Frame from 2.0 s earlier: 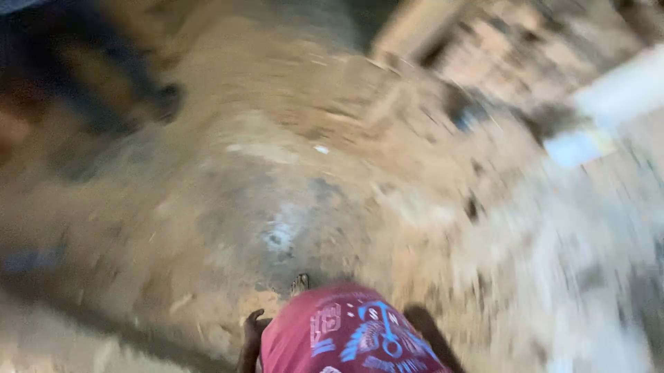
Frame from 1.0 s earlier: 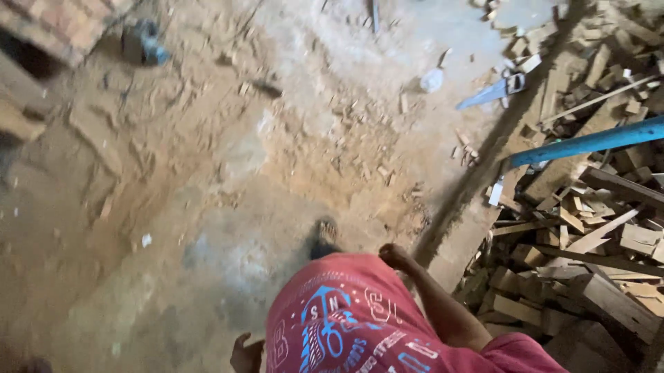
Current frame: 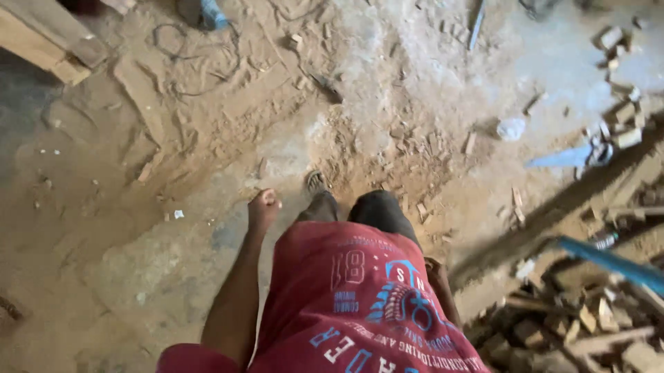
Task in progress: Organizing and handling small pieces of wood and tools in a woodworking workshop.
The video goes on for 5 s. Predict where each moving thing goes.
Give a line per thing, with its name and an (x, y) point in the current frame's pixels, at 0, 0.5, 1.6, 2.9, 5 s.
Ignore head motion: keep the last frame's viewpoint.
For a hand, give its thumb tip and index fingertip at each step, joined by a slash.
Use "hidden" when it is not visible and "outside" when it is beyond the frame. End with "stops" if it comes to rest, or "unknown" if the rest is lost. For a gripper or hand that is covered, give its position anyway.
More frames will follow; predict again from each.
flat chisel with dark handle: (324, 86) (324, 86) (324, 86) outside outside
silver metal pipe: (477, 24) (477, 24) (477, 24) (477, 24) (500, 18)
left hand: (281, 207)/(273, 193) (293, 143)/(290, 133) (315, 86)/(308, 75) outside outside
right hand: (424, 265)/(422, 261) (433, 165)/(430, 162) (344, 108)/(340, 104) outside (487, 45)/(492, 49)

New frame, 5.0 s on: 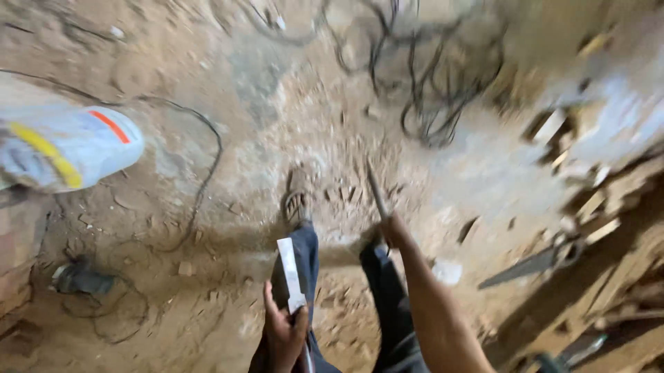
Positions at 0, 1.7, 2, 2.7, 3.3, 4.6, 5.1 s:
flat chisel with dark handle: (296, 297) outside outside outside outside hidden hidden
silver metal pipe: (379, 201) hidden hidden hidden hidden outside outside
left hand: (303, 309)/(266, 287) outside outside outside outside unknown

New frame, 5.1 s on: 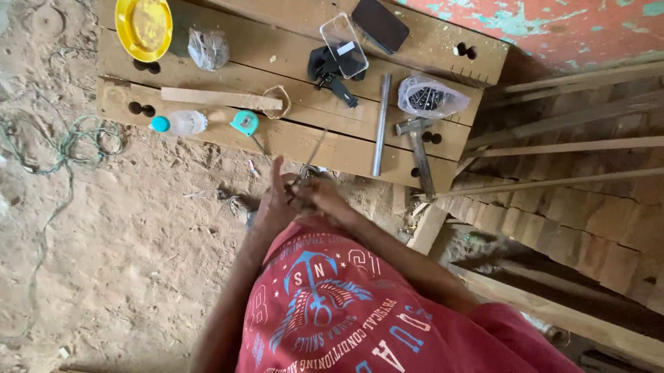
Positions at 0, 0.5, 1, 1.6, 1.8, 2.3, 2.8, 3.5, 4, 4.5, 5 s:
flat chisel with dark handle: (305, 172) (364, 144) (373, 128) (368, 152) hidden hidden hidden hidden hidden hidden hidden
left hand: (306, 196)/(276, 159) (254, 239)/(236, 218) (252, 328)/(241, 320) (250, 302)/(240, 301) (243, 320)/(235, 318) (165, 355)/(159, 351) outside outside outside outside outside
right hand: (293, 195)/(291, 195) (356, 154)/(361, 151) (366, 138)/(373, 138) (356, 178)/(361, 170) (326, 198)/(334, 192) (210, 238)/(223, 233) outside outside outside outside outside

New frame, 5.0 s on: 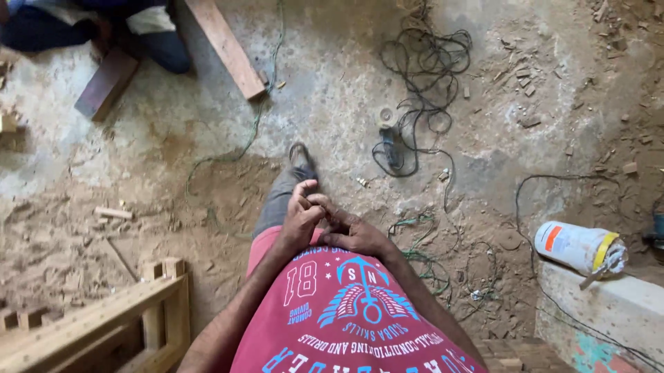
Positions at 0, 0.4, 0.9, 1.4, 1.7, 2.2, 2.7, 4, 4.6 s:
left hand: (322, 212)/(317, 184) (348, 91)/(343, 64) outside outside outside outside outside outside outside
right hand: (324, 243)/(311, 203) (347, 104)/(347, 60) outside outside outside outside outside outside outside

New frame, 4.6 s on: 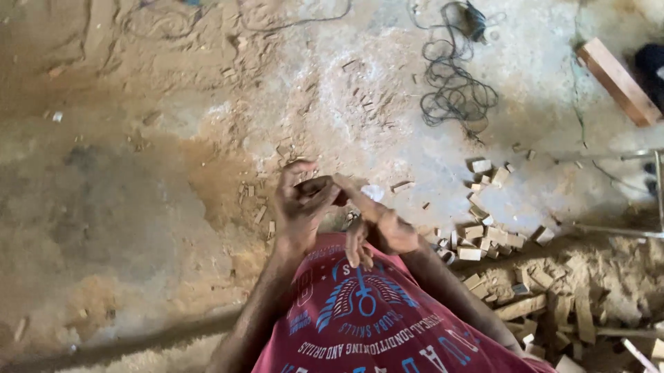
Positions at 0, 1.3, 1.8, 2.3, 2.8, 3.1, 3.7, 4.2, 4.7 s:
left hand: (332, 189)/(316, 163) (411, 141)/(396, 114) (414, 139)/(407, 111) (416, 159)/(416, 132) (419, 150)/(416, 125) (410, 157)/(408, 136) (407, 174)/(402, 155) (413, 179)/(408, 159) (420, 171)/(410, 152)
right hand: (402, 210)/(339, 175) (515, 145)/(438, 129) (470, 158)/(421, 132) (408, 184)/(437, 155) (415, 184)/(434, 144) (418, 197)/(429, 154) (430, 205)/(435, 162) (433, 211)/(436, 172) (425, 205)/(435, 160)

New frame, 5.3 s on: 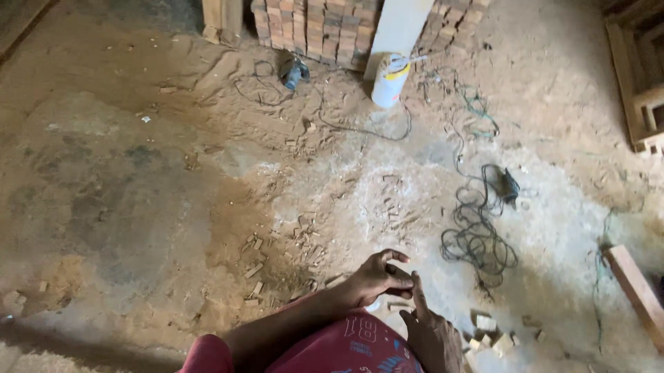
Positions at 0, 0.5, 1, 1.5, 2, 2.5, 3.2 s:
left hand: (409, 281)/(407, 262) (409, 283)/(406, 260) (402, 282)/(402, 259) (411, 280)/(407, 257) (415, 273)/(412, 258) (412, 276)/(408, 252) (380, 255)/(393, 246)

